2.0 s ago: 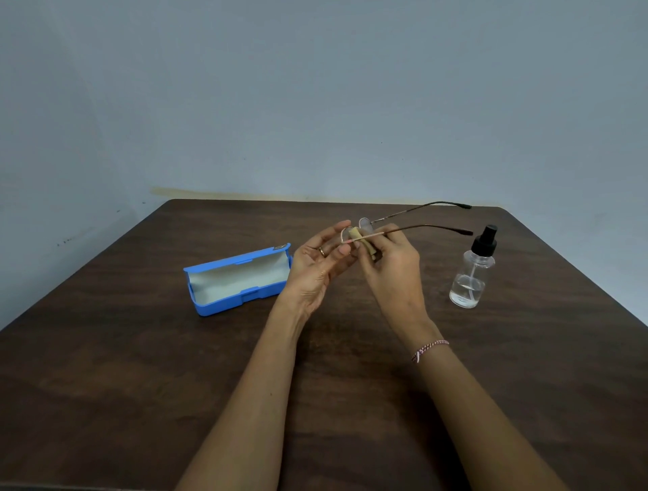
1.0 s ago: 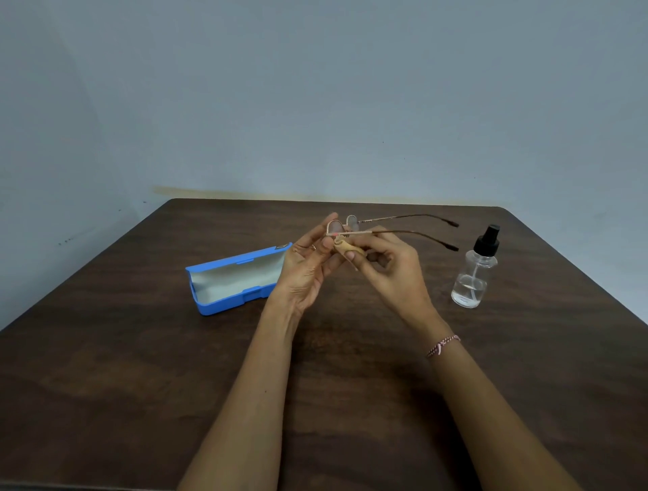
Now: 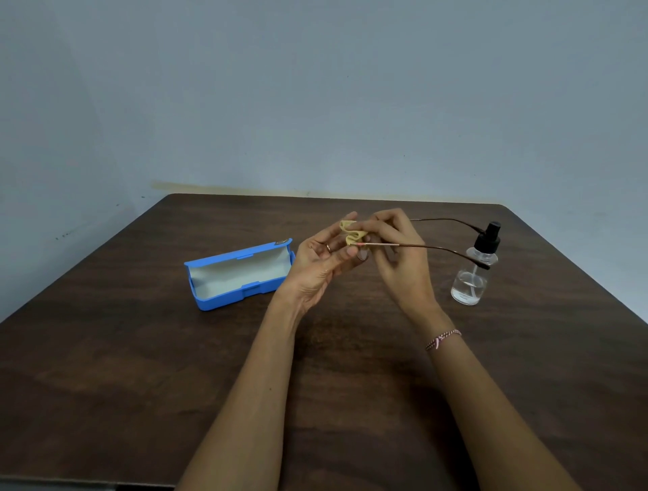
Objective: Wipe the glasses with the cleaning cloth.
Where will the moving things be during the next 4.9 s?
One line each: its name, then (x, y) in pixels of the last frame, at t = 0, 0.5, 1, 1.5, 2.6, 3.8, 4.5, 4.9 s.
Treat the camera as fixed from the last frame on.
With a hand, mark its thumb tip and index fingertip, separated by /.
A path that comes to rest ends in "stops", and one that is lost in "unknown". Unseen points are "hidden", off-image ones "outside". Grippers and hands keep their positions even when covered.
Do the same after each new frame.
round metal-frame glasses: (364, 242) (348, 217) (346, 220) (366, 227) (338, 232) (353, 252) (333, 237) (335, 238)
yellow cleaning cloth: (353, 233) (348, 242) (343, 244) (353, 241) (376, 225) (362, 231) (355, 232) (350, 238)
left hand: (359, 253)/(358, 218) (341, 233)/(343, 209) (332, 223)/(338, 210) (337, 225)/(351, 225) (351, 238)/(358, 219) (362, 262)/(368, 237) (349, 244)/(354, 218) (349, 248)/(351, 223)
right hand: (372, 238)/(354, 222) (355, 244)/(350, 228) (353, 245)/(344, 225) (358, 245)/(356, 227) (378, 223)/(385, 213) (378, 240)/(364, 225) (364, 240)/(355, 225) (360, 243)/(346, 228)

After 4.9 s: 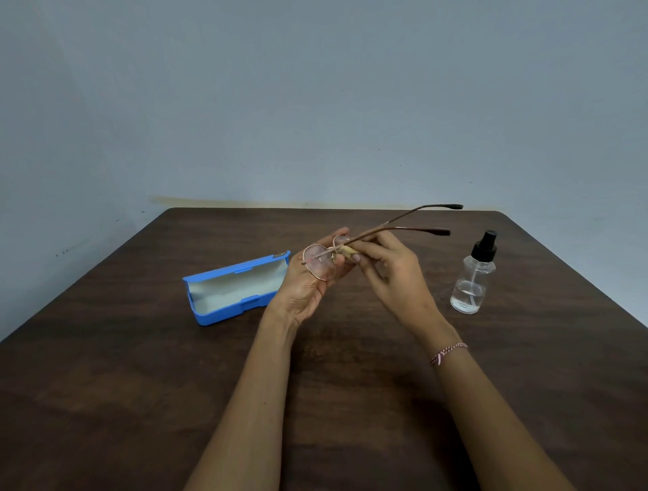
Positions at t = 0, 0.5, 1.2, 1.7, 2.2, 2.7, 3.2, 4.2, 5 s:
round metal-frame glasses: (332, 250) (321, 240) (337, 248) (331, 249) (338, 251) (355, 262) (353, 254) (328, 243) (328, 241)
yellow cleaning cloth: (347, 250) (350, 248) (352, 245) (343, 244) (348, 240) (359, 236) (365, 243) (348, 246) (352, 247)
left hand: (347, 259)/(348, 235) (335, 243)/(335, 229) (349, 256)/(356, 239) (345, 256)/(351, 237) (358, 259)/(363, 239) (358, 269)/(364, 246) (361, 264)/(362, 231) (335, 241)/(342, 230) (337, 240)/(347, 226)
right hand: (358, 254)/(343, 240) (352, 253)/(346, 236) (355, 251)/(348, 236) (356, 257)/(343, 239) (364, 252)/(347, 236) (380, 253)/(360, 236) (367, 249)/(362, 230) (351, 257)/(351, 245) (361, 253)/(357, 235)

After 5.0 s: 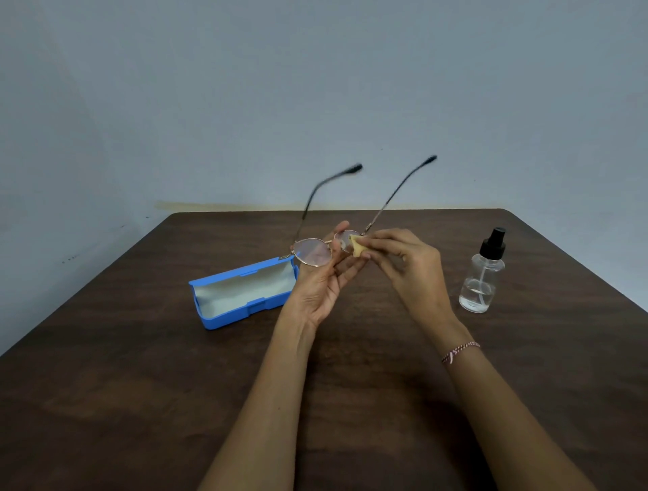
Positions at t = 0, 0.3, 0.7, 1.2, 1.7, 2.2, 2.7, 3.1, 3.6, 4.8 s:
round metal-frame glasses: (333, 242) (346, 252) (352, 259) (340, 251) (333, 244) (337, 239) (338, 242) (344, 250) (373, 250) (386, 255)
yellow cleaning cloth: (357, 247) (358, 238) (361, 242) (353, 249) (350, 249) (355, 245) (355, 247) (361, 246) (393, 239) (405, 238)
left hand: (343, 240)/(352, 225) (356, 256)/(361, 236) (363, 258)/(366, 235) (352, 249)/(354, 234) (339, 241)/(342, 234) (345, 239)/(353, 237) (344, 240)/(361, 249) (346, 249)/(367, 261) (366, 248)/(379, 256) (359, 242)/(373, 224)
right hand: (367, 252)/(362, 235) (374, 250)/(366, 231) (376, 250)/(365, 235) (364, 254)/(358, 241) (354, 259)/(351, 240) (360, 252)/(357, 232) (359, 255)/(355, 235) (367, 254)/(362, 235) (397, 239)/(398, 228) (410, 231)/(403, 229)

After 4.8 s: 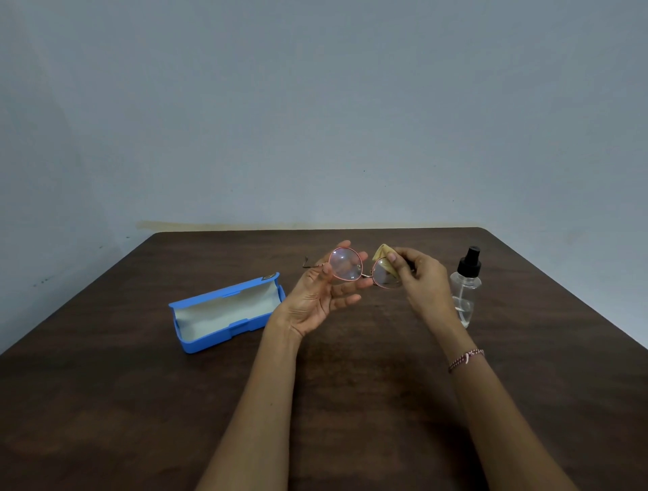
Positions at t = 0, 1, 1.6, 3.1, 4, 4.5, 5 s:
round metal-frame glasses: (368, 274) (363, 271) (354, 269) (355, 273) (351, 265) stops
yellow cleaning cloth: (386, 257) (388, 225) (353, 250) (357, 254) (357, 261) (340, 259) (345, 254)
left hand: (340, 263)/(354, 245) (340, 264)/(353, 243) (334, 262)/(351, 244) (351, 271)/(362, 252) (347, 268)/(353, 243) (334, 259)/(348, 243) (333, 259)/(348, 240)
right hand: (390, 251)/(385, 249) (391, 223)/(390, 218) (351, 255)/(353, 231) (368, 257)/(356, 242) (353, 264)/(355, 250) (346, 267)/(343, 246) (352, 262)/(347, 244)

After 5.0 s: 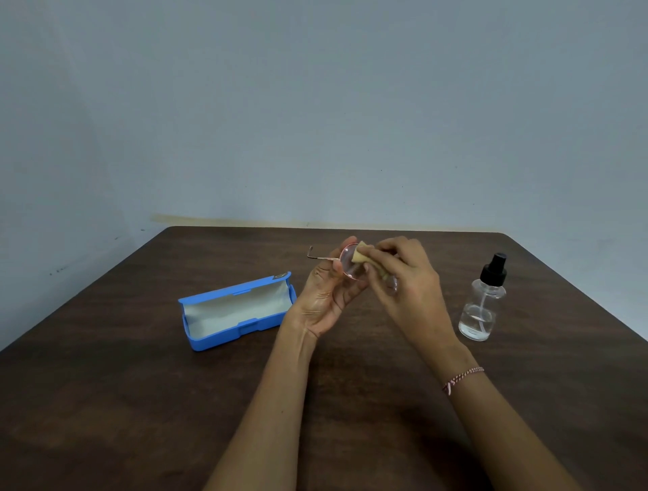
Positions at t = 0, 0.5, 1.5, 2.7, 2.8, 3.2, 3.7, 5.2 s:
yellow cleaning cloth: (361, 255) (353, 256) (358, 271) (354, 268) (348, 269) (353, 255) (370, 246) (361, 253)
left hand: (350, 260)/(365, 240) (352, 266)/(363, 244) (340, 253)/(353, 236) (347, 257)/(361, 242) (347, 256)/(362, 242) (353, 255)/(368, 242) (361, 251)/(375, 244) (352, 252)/(362, 239)
right hand: (368, 264)/(364, 245) (362, 267)/(353, 246) (361, 276)/(351, 259) (356, 275)/(353, 257) (351, 275)/(346, 259) (366, 264)/(353, 247) (393, 261)/(369, 239) (372, 265)/(363, 248)

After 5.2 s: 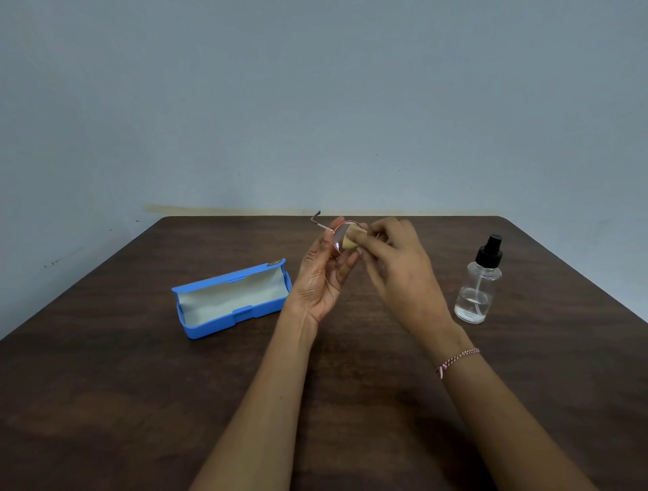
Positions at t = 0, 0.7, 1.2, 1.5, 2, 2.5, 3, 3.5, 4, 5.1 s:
round metal-frame glasses: (360, 241) (369, 259) (362, 248) (360, 248) (359, 244) (359, 243) (358, 246) (358, 250) (369, 233) (347, 233)
yellow cleaning cloth: (353, 237) (367, 230) (349, 251) (345, 253) (367, 258) (370, 258) (387, 233) (385, 246) (395, 237) (369, 236)
left hand: (343, 236)/(355, 223) (349, 233)/(362, 218) (339, 231)/(349, 217) (338, 232)/(349, 216) (330, 229)/(342, 211) (329, 230)/(339, 211) (326, 230)/(338, 211) (327, 231)/(339, 213) (362, 246)/(376, 241) (362, 250)/(371, 236)
right hand: (365, 249)/(356, 232) (378, 242)/(367, 224) (358, 259)/(347, 241) (353, 261)/(341, 247) (365, 262)/(354, 251) (369, 261)/(359, 248) (394, 235)/(383, 223) (386, 246)/(380, 236) (394, 232)/(393, 225) (380, 246)/(369, 226)

